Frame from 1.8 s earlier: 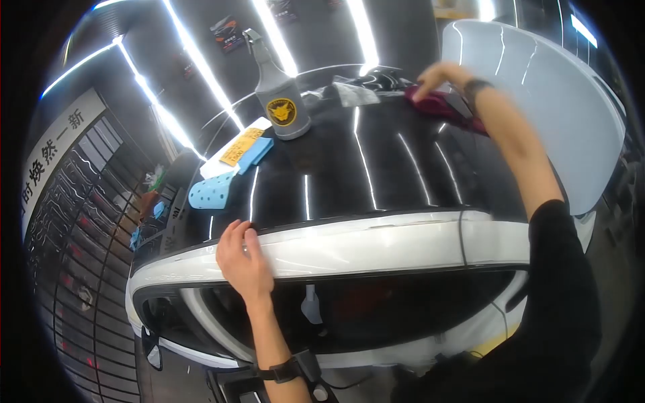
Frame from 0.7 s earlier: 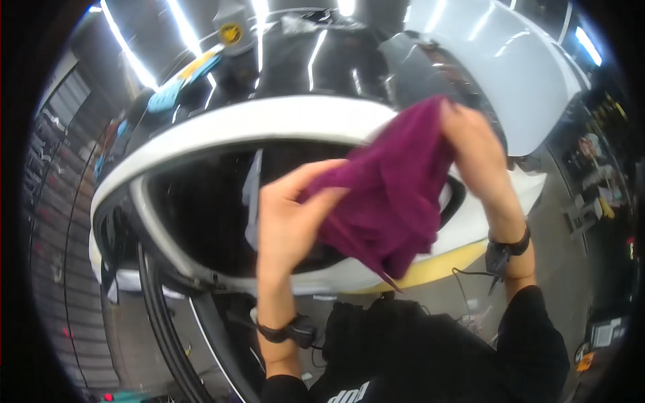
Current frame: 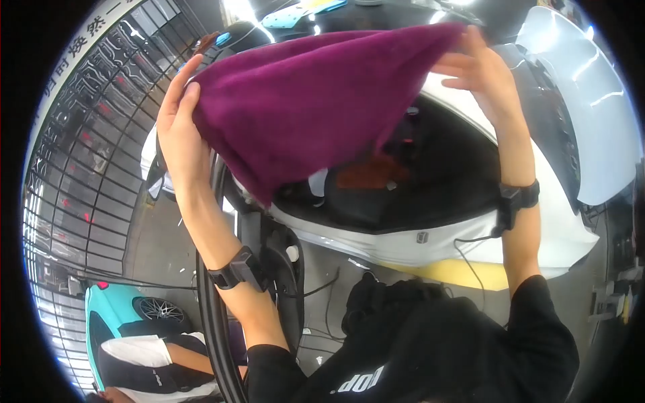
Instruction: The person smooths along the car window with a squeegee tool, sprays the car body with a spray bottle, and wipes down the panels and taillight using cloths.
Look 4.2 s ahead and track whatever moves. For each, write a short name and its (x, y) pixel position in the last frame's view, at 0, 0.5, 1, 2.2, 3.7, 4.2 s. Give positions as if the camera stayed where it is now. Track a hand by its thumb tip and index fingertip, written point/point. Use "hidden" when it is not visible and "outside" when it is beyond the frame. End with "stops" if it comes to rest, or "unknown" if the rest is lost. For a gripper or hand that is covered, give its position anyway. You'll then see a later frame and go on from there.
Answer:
purple microfiber towel: (312, 106) (314, 203) (343, 261) (467, 118) (475, 101) (422, 50)
left hand: (195, 77)/(202, 58) (262, 200)/(261, 161) (324, 286)/(335, 286) (495, 138)/(493, 120) (472, 118)/(489, 95) (448, 45)/(439, 27)
right hand: (468, 32)/(442, 40) (374, 170)/(361, 136) (346, 187)/(336, 182) (548, 172)/(555, 162) (539, 188)/(551, 178) (509, 185)/(522, 165)

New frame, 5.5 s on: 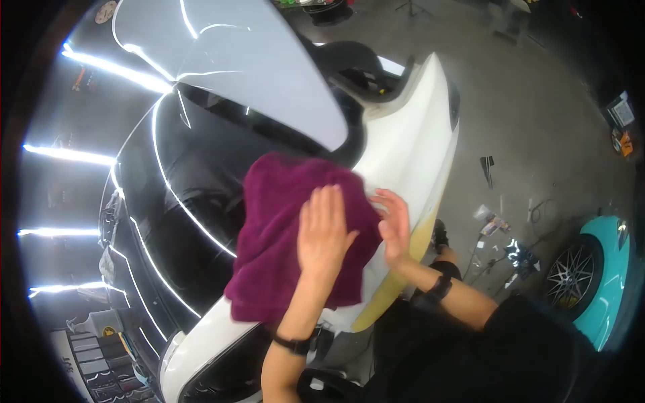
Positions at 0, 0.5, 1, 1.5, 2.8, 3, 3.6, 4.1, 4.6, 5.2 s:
purple microfiber towel: (300, 237) (359, 170) (186, 203) (369, 167) (417, 118) (431, 103) (445, 156) (439, 102) (315, 262) (399, 202)
left hand: (354, 229)/(336, 185) (389, 162)/(366, 131) (203, 170)/(182, 154) (387, 151)/(367, 127) (361, 171)/(360, 161) (370, 144)/(366, 129) (380, 139)/(365, 122) (382, 296)/(385, 289) (383, 348)/(383, 343) (246, 342)/(242, 332)
right hand: (381, 223)/(383, 187) (425, 167)/(418, 158) (485, 173)/(480, 172) (489, 162)/(484, 161) (376, 132)/(375, 109) (418, 113)/(410, 91) (422, 162)/(426, 154) (428, 100)/(435, 89) (294, 305)/(284, 272) (394, 227)/(375, 204)

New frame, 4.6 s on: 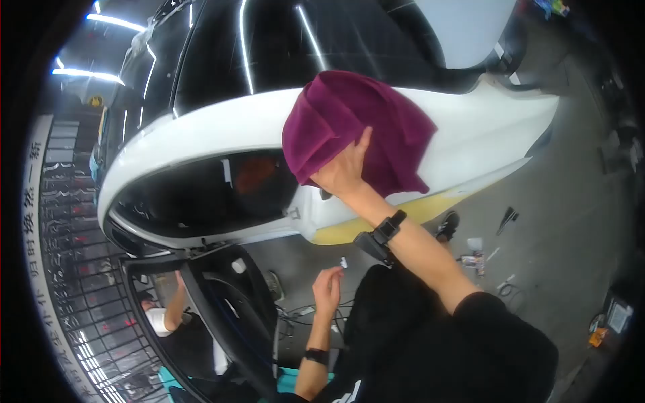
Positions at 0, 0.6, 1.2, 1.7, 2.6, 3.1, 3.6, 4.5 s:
purple microfiber towel: (358, 133) (455, 158) (282, 138) (228, 141) (298, 247) (301, 236) (302, 242) (457, 214)
left hand: (335, 272)/(340, 267) (221, 164)/(223, 154) (223, 176)/(234, 153) (254, 212)/(260, 196) (368, 314)/(371, 310) (387, 287)/(373, 290) (393, 289)/(381, 293) (465, 276)/(450, 285)
right hand: (300, 159)/(322, 118) (431, 175)/(435, 142) (257, 152)/(245, 141) (220, 156)/(196, 167) (298, 266)/(302, 259) (300, 251)/(300, 246) (300, 252)/(299, 246) (459, 225)/(464, 219)

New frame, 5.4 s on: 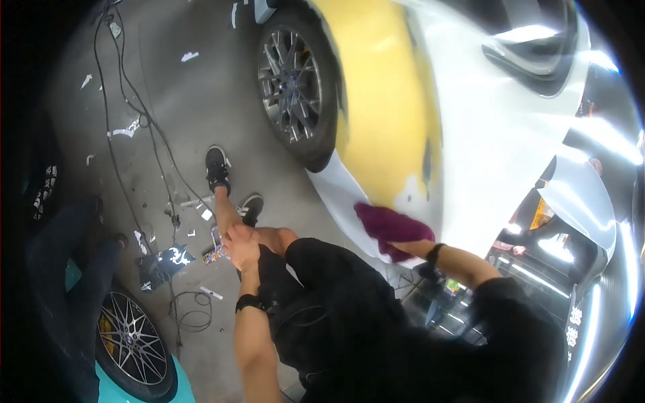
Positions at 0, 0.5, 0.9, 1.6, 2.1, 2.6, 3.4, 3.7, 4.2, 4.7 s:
purple microfiber towel: (393, 230) (369, 22) (448, 196) (444, 215) (458, 98) (428, 219) (421, 247) (364, 164) (384, 251) (396, 264)
left hand: (253, 233)/(230, 222) (248, 240)/(224, 229) (251, 228)/(228, 218) (146, 242)/(142, 235) (550, 30)/(549, 30) (544, 123)/(556, 137) (552, 121)/(559, 120) (554, 118)/(561, 117) (564, 150)/(572, 146) (560, 162)/(568, 162)
right hand: (383, 224)/(379, 223) (354, 47)/(351, 33) (432, 198)/(420, 205) (445, 223)/(446, 217) (465, 67)/(468, 69) (436, 214)/(432, 218) (429, 265)/(412, 268) (378, 168)/(375, 175) (375, 237)/(375, 236) (395, 260)/(392, 261)

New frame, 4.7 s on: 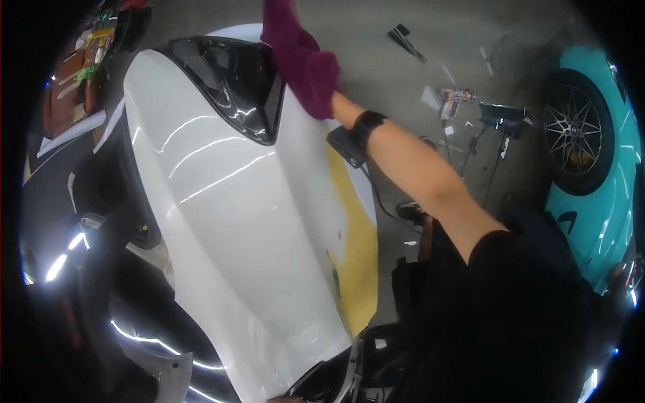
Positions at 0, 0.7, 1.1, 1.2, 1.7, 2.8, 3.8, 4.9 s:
purple microfiber towel: (300, 58) (211, 30) (351, 216) (366, 249) (366, 194) (317, 259) outside outside
left hand: (269, 402)/outside (265, 402)/outside (266, 400)/(244, 402) (267, 401)/(245, 402) (263, 398)/(240, 401) (267, 397)/outside outside (510, 360)/(516, 357)
right hand: (307, 74)/(307, 65) (210, 21)/(204, 30) (330, 230)/(325, 211) (335, 274)/(332, 260) (358, 204)/(361, 191) (298, 270)/(285, 261) outside outside

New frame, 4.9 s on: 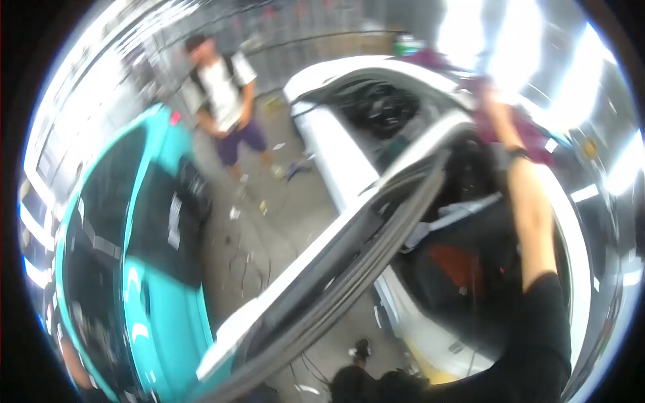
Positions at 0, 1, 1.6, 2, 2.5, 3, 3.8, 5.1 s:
purple microfiber towel: (509, 123) outside outside (576, 253) (517, 156) (511, 138) (427, 85) (333, 75)
white rear car door: (328, 267) (411, 327) (447, 272) (447, 272) (447, 272) (447, 272) (447, 272) hidden
purple microfiber towel: (428, 58) (428, 58) (428, 58) (428, 58) (428, 58) (428, 58) (441, 53) (354, 30)
left hand: outside outside (308, 389)/(310, 383) (287, 357)/(287, 353) (388, 155)/(392, 152) (437, 83)/(446, 77) (443, 60)/(451, 63) (306, 92)/(308, 87)
right hand: (477, 84)/(477, 83) outside (561, 385)/(560, 382) (568, 216)/(577, 203) (498, 123)/(510, 114) (500, 125)/(511, 113) (431, 82)/(438, 72) (324, 80)/(324, 77)

